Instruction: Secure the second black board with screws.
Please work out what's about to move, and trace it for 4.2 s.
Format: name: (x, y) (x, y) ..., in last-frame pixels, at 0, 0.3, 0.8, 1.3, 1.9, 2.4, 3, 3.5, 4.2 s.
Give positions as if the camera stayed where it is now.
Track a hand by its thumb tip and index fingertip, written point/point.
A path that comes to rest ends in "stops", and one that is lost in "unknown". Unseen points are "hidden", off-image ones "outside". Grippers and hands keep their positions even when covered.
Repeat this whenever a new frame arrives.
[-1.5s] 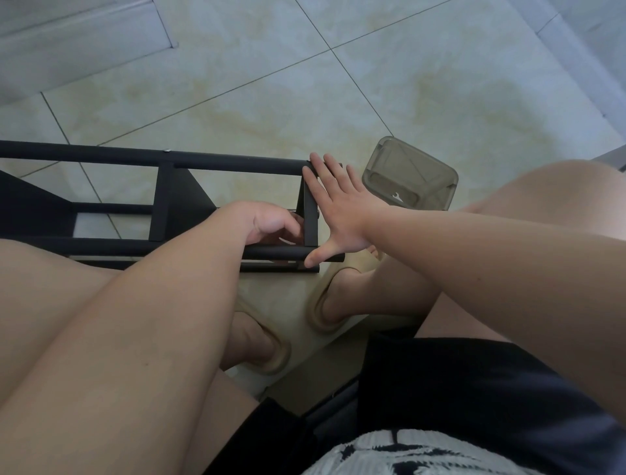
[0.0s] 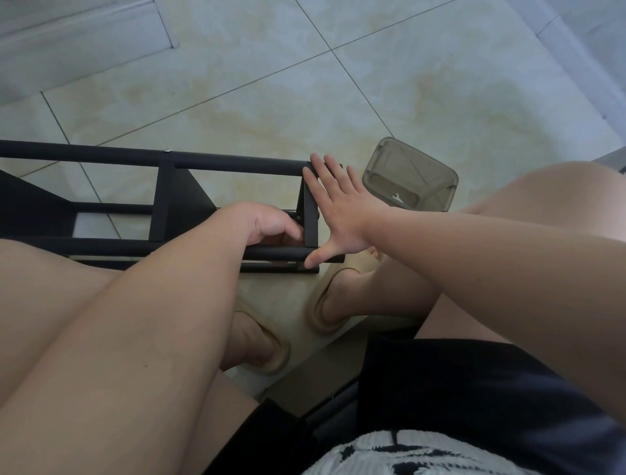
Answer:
left hand: (299, 245)/(308, 248) (301, 242)/(312, 247) (302, 245)/(309, 249) (302, 239)/(311, 245) (301, 245)/(307, 250) (302, 241)/(310, 249) (300, 245)/(307, 250) (278, 227)/(287, 230) (268, 226)/(237, 220)
right hand: (299, 262)/(309, 166) (300, 262)/(309, 165) (300, 263)/(309, 166) (301, 261)/(308, 165) (300, 263)/(309, 166) (300, 262)/(309, 166) (300, 262)/(309, 166) (293, 237)/(307, 164) (334, 228)/(318, 200)

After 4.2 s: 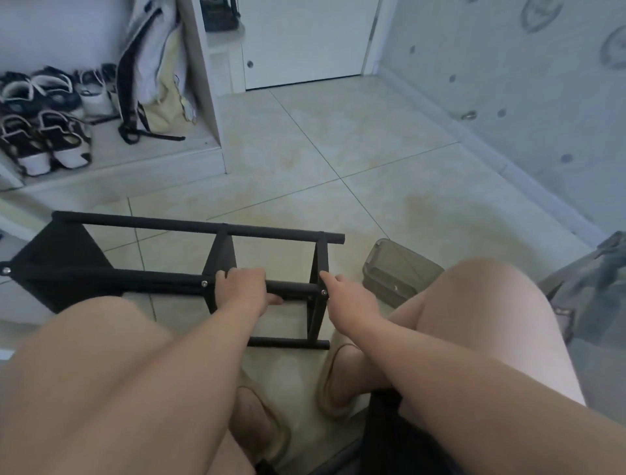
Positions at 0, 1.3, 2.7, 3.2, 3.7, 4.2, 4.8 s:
black shelf rack: (217, 269) (224, 230) (270, 218) (270, 218) (232, 208) (227, 219) (232, 216)
silver screw: hidden hidden hidden hidden (348, 238) (311, 237) (313, 241)
left hand: (283, 294)/(260, 288) (247, 186)/(238, 184) (367, 262)/(365, 266) (362, 265)/(362, 264) (306, 227)/(309, 229) (299, 224)/(296, 241) (303, 246)/(305, 243)
right hand: (335, 298)/(323, 276) (268, 187)/(276, 170) (383, 287)/(380, 289) (395, 280)/(392, 281) (352, 240)/(345, 240) (315, 239)/(316, 237) (316, 244)/(315, 241)

